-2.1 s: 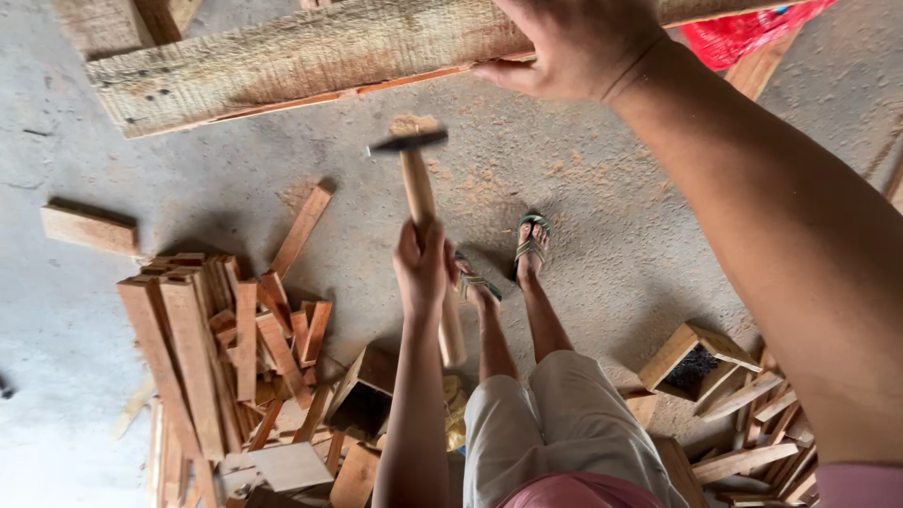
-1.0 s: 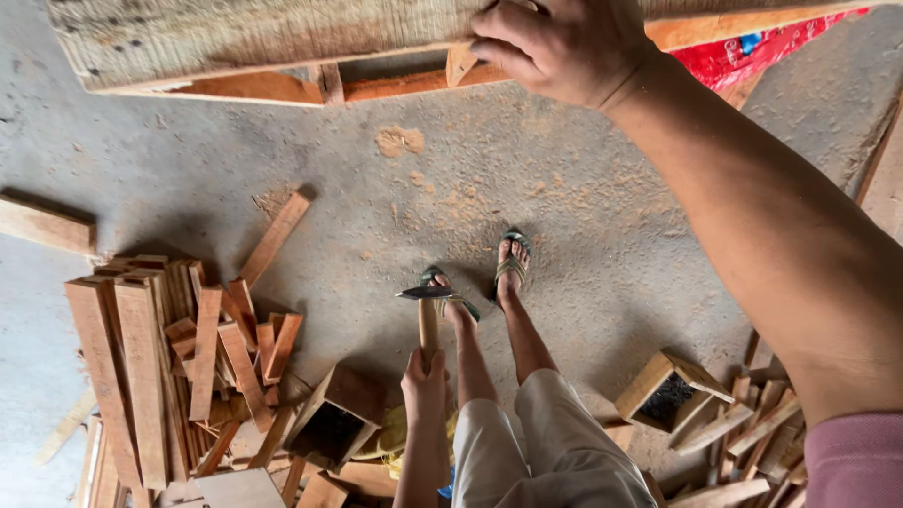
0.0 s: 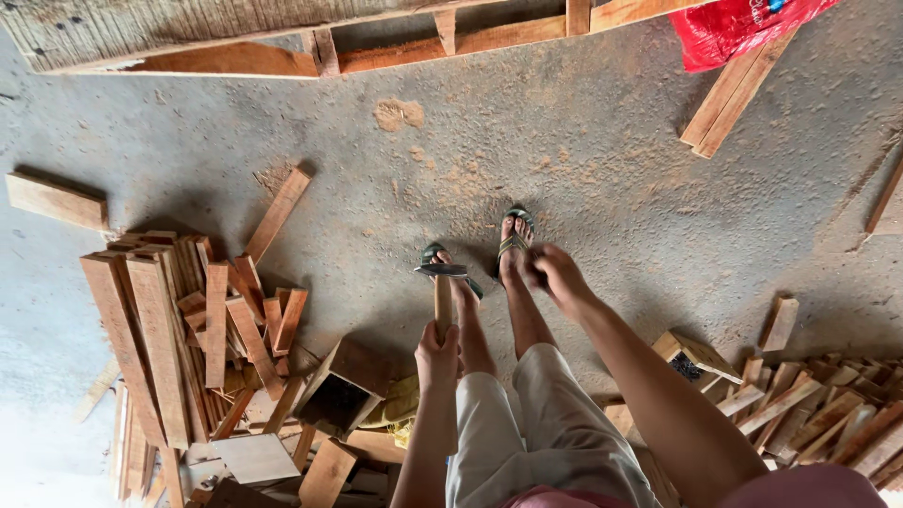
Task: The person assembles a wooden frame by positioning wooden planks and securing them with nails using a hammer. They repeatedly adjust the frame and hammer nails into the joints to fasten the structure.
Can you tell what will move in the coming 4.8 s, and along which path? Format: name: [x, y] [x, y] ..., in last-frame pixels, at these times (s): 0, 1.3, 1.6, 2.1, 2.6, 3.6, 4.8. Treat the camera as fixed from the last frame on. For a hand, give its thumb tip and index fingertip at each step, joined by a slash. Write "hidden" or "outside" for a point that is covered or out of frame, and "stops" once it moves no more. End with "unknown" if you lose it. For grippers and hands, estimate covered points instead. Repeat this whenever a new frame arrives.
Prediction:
hammer with pale wooden handle: [443, 313] [450, 327] [444, 326] [445, 339] [453, 319] [397, 152] [365, 163]
wooden frame: [381, 25] [381, 25] [381, 25] [381, 25] [381, 25] [381, 25] outside
left hand: [455, 327]/[453, 331] [459, 341]/[457, 341] [454, 344]/[452, 343] [455, 352]/[454, 354] [459, 340]/[455, 337] [381, 240]/[342, 204] [361, 248]/[323, 215]
right hand: [532, 261]/[522, 258] outside outside outside outside outside outside

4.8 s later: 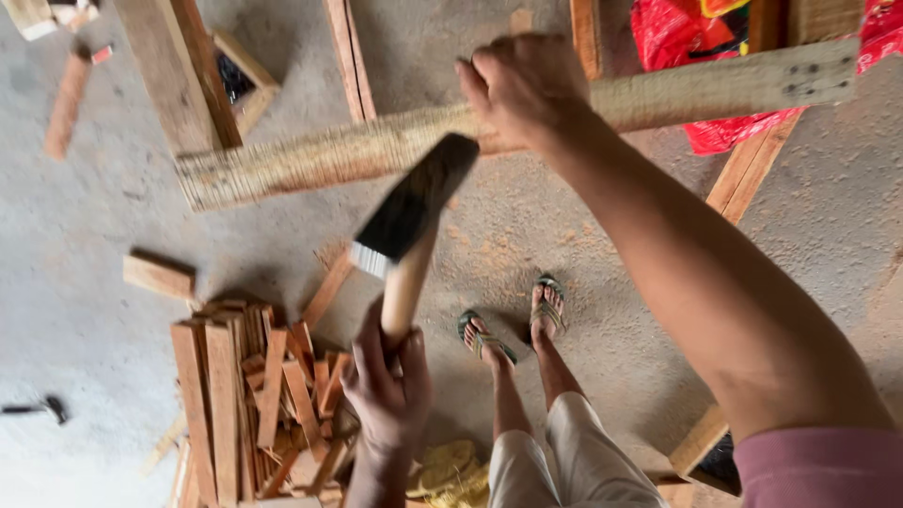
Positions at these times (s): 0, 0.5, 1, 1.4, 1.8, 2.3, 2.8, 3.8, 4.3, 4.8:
hammer with pale wooden handle: [408, 268] [353, 231] [128, 356] [296, 217] [367, 194] [206, 352] [425, 340] [514, 329] [484, 313] [451, 327]
wooden frame: [473, 99] [473, 81] [470, 89] [476, 88] [479, 80] [484, 79] [495, 65] [490, 91] stops
metal nail: hidden hidden hidden hidden hidden hidden hidden hidden [504, 329] [505, 146]
left hand: [404, 333]/[376, 308] [373, 327]/[330, 306] [381, 310]/[379, 310] [372, 295]/[359, 289] [411, 280]/[398, 293] [408, 295]/[402, 300] [449, 358]/[442, 358] [522, 366]/[512, 363] [509, 344]/[503, 350] [483, 346]/[485, 351]
right hand: [457, 65]/[501, 94] [454, 61]/[496, 96] [455, 56]/[493, 92] [474, 49]/[497, 70] [472, 45]/[490, 50] [481, 26]/[512, 55] [538, 63]/[547, 87] [536, 317]/[527, 316] [513, 335]/[505, 326] [506, 155]/[508, 151]

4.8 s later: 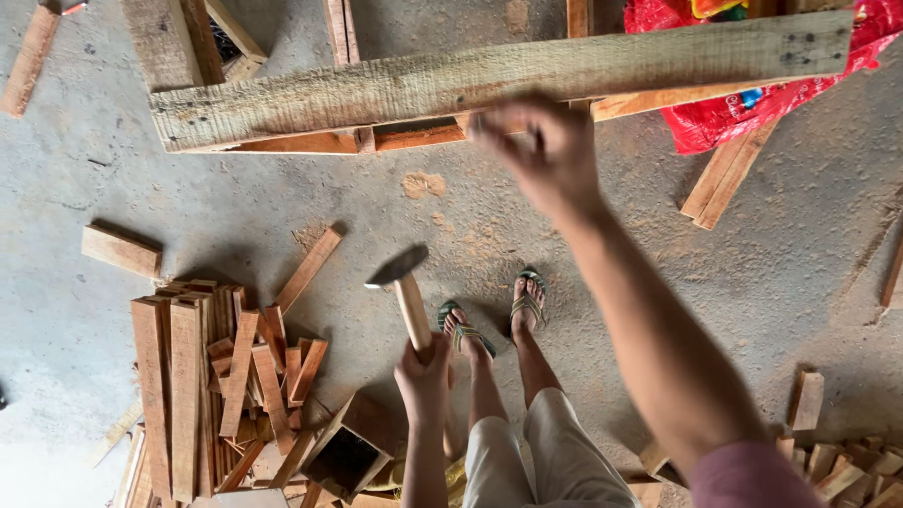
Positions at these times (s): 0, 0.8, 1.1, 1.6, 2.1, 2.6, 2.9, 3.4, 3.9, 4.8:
hammer with pale wooden handle: [415, 317] [427, 310] [394, 256] [398, 172] [328, 206] [178, 437] [305, 130] [159, 363] [321, 262] [321, 192]
wooden frame: [473, 78] [473, 78] [473, 78] [473, 78] [473, 78] [480, 78] [473, 77] [471, 68] [471, 54] [469, 25]
metal nail: [476, 126] [472, 91] [464, 92] hidden hidden hidden hidden hidden hidden hidden
left hand: [447, 339]/[449, 344] [439, 349]/[433, 348] [401, 305]/[383, 284] [379, 256]/[357, 228] [352, 289]/[345, 279] [335, 292]/[321, 272] [333, 256]/[316, 238] [318, 295]/[282, 265] [380, 258]/[357, 249] [340, 248]/[333, 245]
right hand: [476, 135]/[479, 131] [469, 76]/[476, 80] [465, 80]/[476, 86] [462, 88]/[472, 98] [488, 69]/[474, 73] [546, 44]/[515, 30] [537, 49]/[512, 41] outside/[536, 2] outside [550, 2]/[551, 10]

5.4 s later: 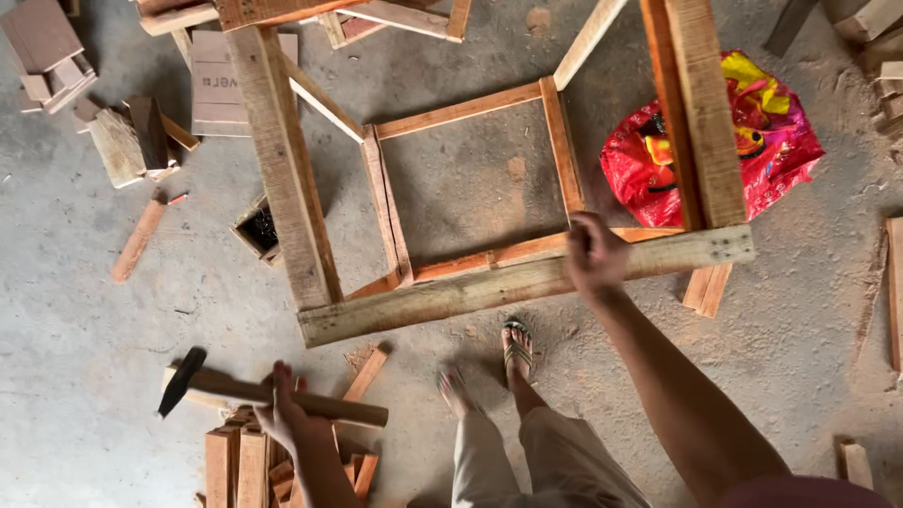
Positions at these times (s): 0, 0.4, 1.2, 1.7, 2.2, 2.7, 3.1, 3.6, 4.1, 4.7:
hammer with pale wooden handle: [254, 392] [288, 337] [210, 322] [314, 341] [277, 217] [296, 263] [298, 249] [301, 251] [409, 352] [438, 356]
wooden frame: [480, 169] [477, 170] [507, 235] [504, 207] [483, 184] [490, 206] [486, 200] [490, 220] [503, 307] [500, 313]
left hand: [280, 369]/[268, 373] [298, 330]/[297, 320] [226, 313]/[235, 311] [312, 328]/[314, 314] [289, 204]/[270, 204] [305, 246]/[295, 254] [320, 228]/[293, 249] [319, 240]/[304, 244] [429, 371]/[422, 363] [447, 373]/[440, 381]
right hand: [581, 226]/[580, 218] [614, 293]/[584, 292] [592, 220]/[590, 229] [619, 176]/[617, 166] [673, 219]/[696, 231] [688, 312]/[703, 332] [681, 315]/[694, 335] [673, 282]/[691, 303] [533, 345]/[533, 335] [506, 374]/[507, 367]

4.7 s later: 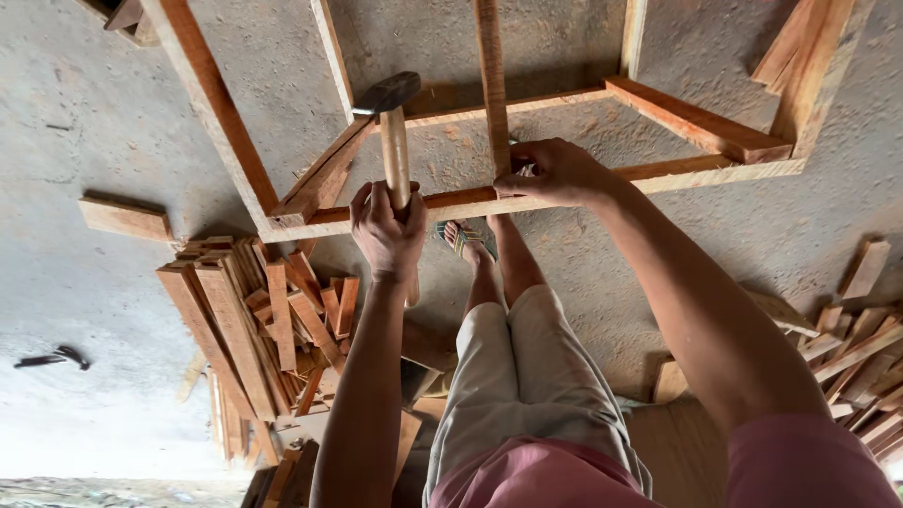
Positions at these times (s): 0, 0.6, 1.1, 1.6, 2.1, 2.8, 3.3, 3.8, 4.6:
hammer with pale wooden handle: [397, 167] [396, 169] [402, 154] [436, 251] [447, 274] [453, 253] [412, 252] [376, 187] [395, 168]
wooden frame: [491, 92] [469, 87] outside [476, 5] [485, 130] stops
left hand: [411, 191]/[402, 202] [416, 189]/[402, 201] [420, 178]/[411, 192] [459, 269]/[454, 269] [474, 289]/[473, 286] [449, 282]/[437, 274] [421, 273]/[410, 269] [402, 206]/[382, 198] [421, 195]/[403, 204]
right hand: [499, 190]/[500, 178] [470, 195]/[473, 178] [473, 170]/[473, 158] [479, 168]/[475, 163] [484, 172]/[486, 178] [485, 168]/[483, 170] [488, 167]/[487, 168] [470, 173]/[474, 173] [455, 176]/[456, 167]

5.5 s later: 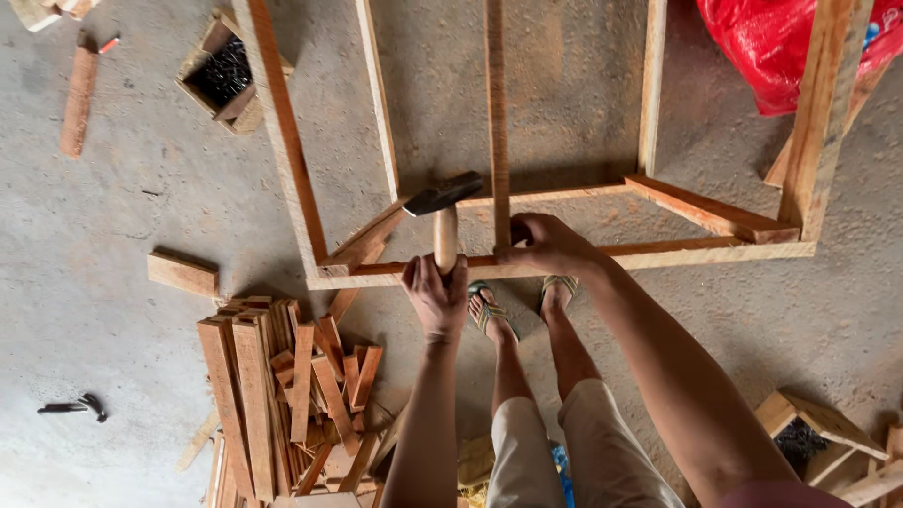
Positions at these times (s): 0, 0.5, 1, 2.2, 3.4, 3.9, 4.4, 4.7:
hammer with pale wooden handle: [446, 237] [451, 236] [446, 238] [445, 231] [428, 303] [469, 326] [364, 251] [430, 223]
left hand: [463, 255]/[448, 263] [465, 255]/[451, 267] [464, 256]/[450, 266] [465, 245]/[450, 259] [457, 331]/[453, 335] [484, 351]/[478, 357] [390, 276]/[379, 281] [434, 252]/[414, 250]
right hand: [492, 261]/[496, 238] [503, 259]/[508, 237] [502, 277]/[508, 239] [499, 272]/[510, 226] [520, 232]/[516, 230] [516, 237]/[514, 237] [583, 301]/[569, 291] [582, 245]/[564, 264]

